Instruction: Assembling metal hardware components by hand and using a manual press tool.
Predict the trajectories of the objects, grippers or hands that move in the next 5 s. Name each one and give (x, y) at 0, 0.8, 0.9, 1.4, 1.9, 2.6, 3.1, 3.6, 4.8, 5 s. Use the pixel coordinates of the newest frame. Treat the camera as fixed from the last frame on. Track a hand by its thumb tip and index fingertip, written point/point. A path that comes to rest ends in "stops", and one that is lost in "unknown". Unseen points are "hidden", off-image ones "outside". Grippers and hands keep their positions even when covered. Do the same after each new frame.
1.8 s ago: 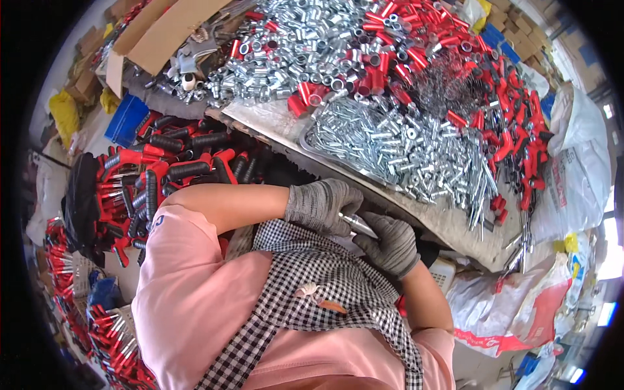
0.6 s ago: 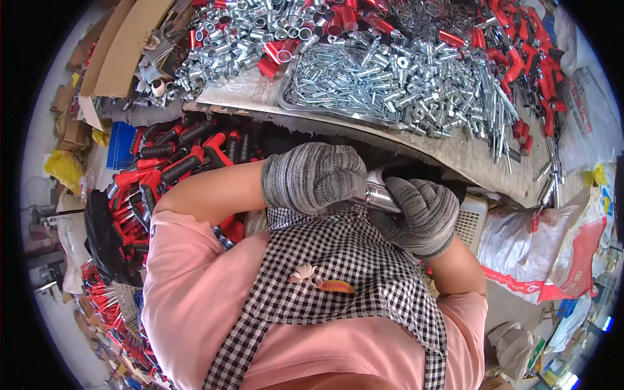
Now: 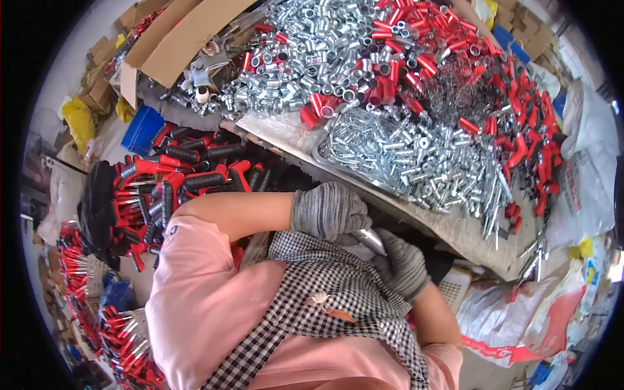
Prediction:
long steel barrel tube: (370, 240) (387, 220) (385, 219) (378, 215) (374, 225) (342, 247) (347, 246) hidden hidden hidden
red metal sleeve: (309, 117) (307, 103) (312, 108) (357, 166) (377, 183) (350, 201) (370, 203) (347, 184) (343, 176) (344, 178)
dark coil spring: hidden hidden hidden hidden hidden hidden hidden hidden (395, 38) (403, 117)
left hand: (352, 242)/(366, 224) (291, 106)/(298, 108) (302, 109)/(306, 111) (349, 153)/(353, 147) (377, 178)/(387, 166) (350, 207)/(367, 210) (373, 225)/(379, 229) (364, 214)/(356, 211) (364, 204)/(355, 207) (365, 205)/(357, 206)
right hand: (379, 257)/(381, 231) (399, 253)/(383, 232) (395, 251)/(378, 230) (397, 247)/(370, 231) (387, 233)/(358, 220) (377, 244)/(372, 242) (424, 150)/(421, 147) (399, 85)/(403, 82) (395, 48)/(405, 37) (403, 134)/(411, 121)

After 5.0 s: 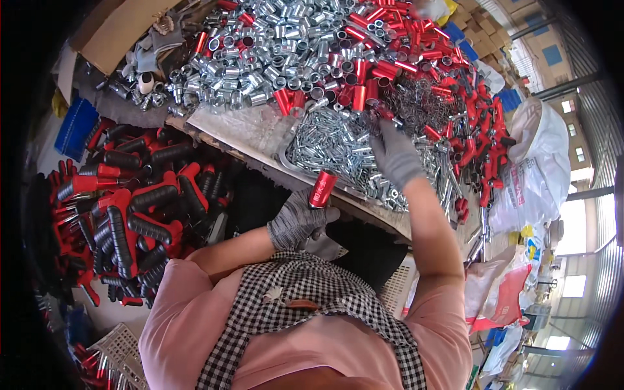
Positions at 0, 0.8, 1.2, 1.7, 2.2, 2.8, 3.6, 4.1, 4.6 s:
long steel barrel tube: hidden hidden hidden hidden hidden (311, 197) (314, 203) (315, 194) (315, 184)
red metal sleeve: (322, 189) (340, 219) (361, 220) (366, 207) (353, 196) (353, 213) (363, 236) (358, 243) (364, 225)
dark coil spring: (373, 121) (368, 223) (384, 224) (385, 208) (369, 198) (379, 222) hidden hidden hidden
red and black pistol-grip handle: hidden hidden hidden (495, 161) (481, 151) (440, 246) (407, 282) (429, 266) (412, 273)
left hand: (339, 214)/(328, 213) (339, 231)/(343, 210) (354, 232)/(362, 212) (360, 221)/(360, 203) (356, 211)/(356, 190) (331, 218)/(339, 197) (341, 221)/(348, 208) (337, 260)/(334, 242) (338, 212)/(347, 197)
right hand: (373, 139)/(380, 124) (373, 229)/(371, 218) (398, 231)/(397, 219) (406, 229)/(415, 191) (462, 154)/(470, 156) (415, 251)/(411, 226) (385, 259)/(369, 241) (391, 261)/(386, 249) (387, 255)/(373, 231)

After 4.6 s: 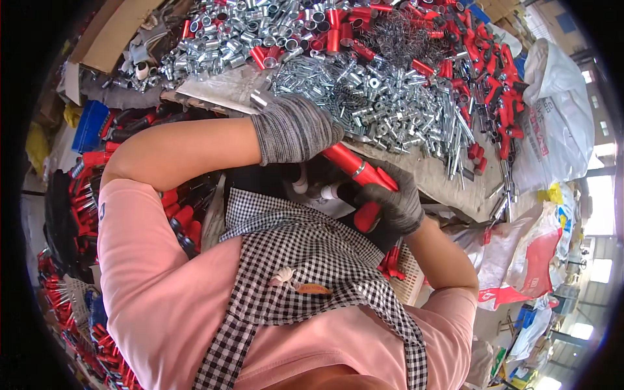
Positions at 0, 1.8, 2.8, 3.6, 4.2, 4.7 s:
long steel barrel tube: (285, 117) (300, 140) (312, 55) hidden hidden hidden
red metal sleeve: (342, 157) (343, 178) (319, 123) hidden hidden hidden
red and black pistol-grip handle: (375, 187) (372, 212) (328, 180) hidden hidden hidden
steel plunger rod: hidden hidden hidden (452, 140) (338, 168) (328, 163)
left hand: (314, 145)/(322, 128) (324, 175)/(327, 161) (293, 58)/(296, 40) (332, 176)/(329, 180) (340, 184)/(355, 159) (337, 181)/(350, 151)
right hand: (368, 187)/(357, 165) (361, 208)/(361, 187) (297, 188)/(337, 131) (444, 148)/(446, 144) (350, 171)/(346, 158) (339, 165)/(330, 150)

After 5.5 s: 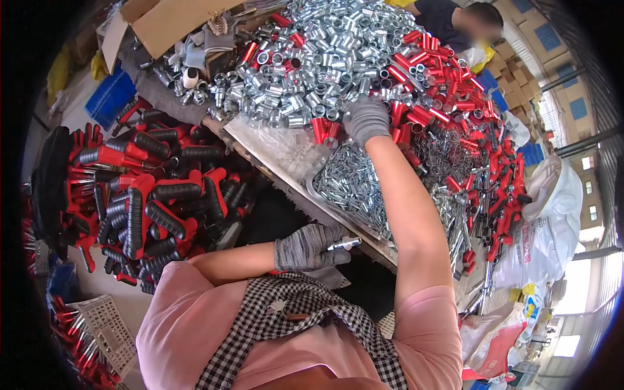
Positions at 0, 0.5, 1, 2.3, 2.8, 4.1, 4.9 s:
red and black pistol-grip handle: hidden hidden hidden (306, 280) (354, 279) hidden hidden
steel plunger rod: (345, 244) (337, 253) (353, 264) (336, 236) hidden hidden hidden
short silver sleeve: hidden (347, 251) (360, 263) (345, 228) hidden hidden hidden
left hand: (346, 261)/(358, 237) (342, 268)/(353, 249) (343, 281)/(348, 265) (340, 252)/(335, 239) (352, 246)/(363, 251) (349, 265)/(348, 270) (332, 283)/(333, 277)
right hand: (350, 117)/(354, 109) (362, 256)/(359, 245) (361, 279)/(380, 233) (360, 281)/(369, 245) (352, 282)/(346, 277) (367, 253)/(360, 251) (361, 250)/(358, 242)

